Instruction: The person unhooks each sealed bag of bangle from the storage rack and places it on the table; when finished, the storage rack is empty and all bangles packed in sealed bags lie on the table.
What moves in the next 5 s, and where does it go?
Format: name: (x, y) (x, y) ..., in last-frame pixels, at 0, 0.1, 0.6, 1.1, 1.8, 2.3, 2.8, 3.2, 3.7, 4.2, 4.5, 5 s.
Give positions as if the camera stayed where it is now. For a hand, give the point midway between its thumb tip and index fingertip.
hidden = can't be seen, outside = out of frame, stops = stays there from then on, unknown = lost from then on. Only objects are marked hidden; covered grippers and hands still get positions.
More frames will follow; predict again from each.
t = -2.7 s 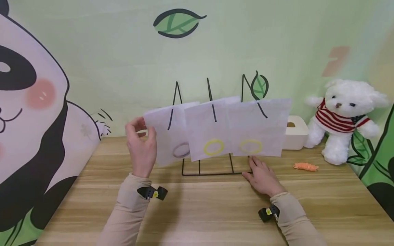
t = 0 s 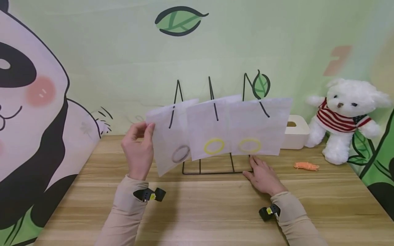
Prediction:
sealed bag with gray-brown bangle: (172, 139) (172, 139) (172, 139) (171, 140) (170, 143) (170, 144) (170, 145) stops
left hand: (154, 123) (154, 124) (154, 124) (153, 124) (150, 125) (150, 125) (149, 127) stops

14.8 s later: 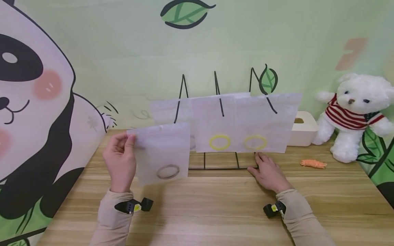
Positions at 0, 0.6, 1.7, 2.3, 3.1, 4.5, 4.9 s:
sealed bag with gray-brown bangle: (162, 153) (158, 152) (152, 154) (149, 164) (140, 190) (139, 210) (139, 210)
left hand: (136, 133) (130, 134) (125, 136) (125, 142) (126, 157) (126, 170) (125, 170)

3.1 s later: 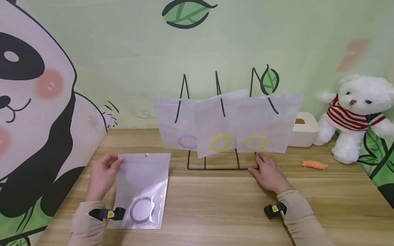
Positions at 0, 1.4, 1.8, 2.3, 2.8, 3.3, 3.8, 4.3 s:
sealed bag with gray-brown bangle: (141, 190) (140, 209) (140, 209) (140, 210) (149, 210) stops
left hand: (127, 156) (127, 170) (125, 170) (126, 170) (124, 158) (137, 131) (148, 121) (152, 120)

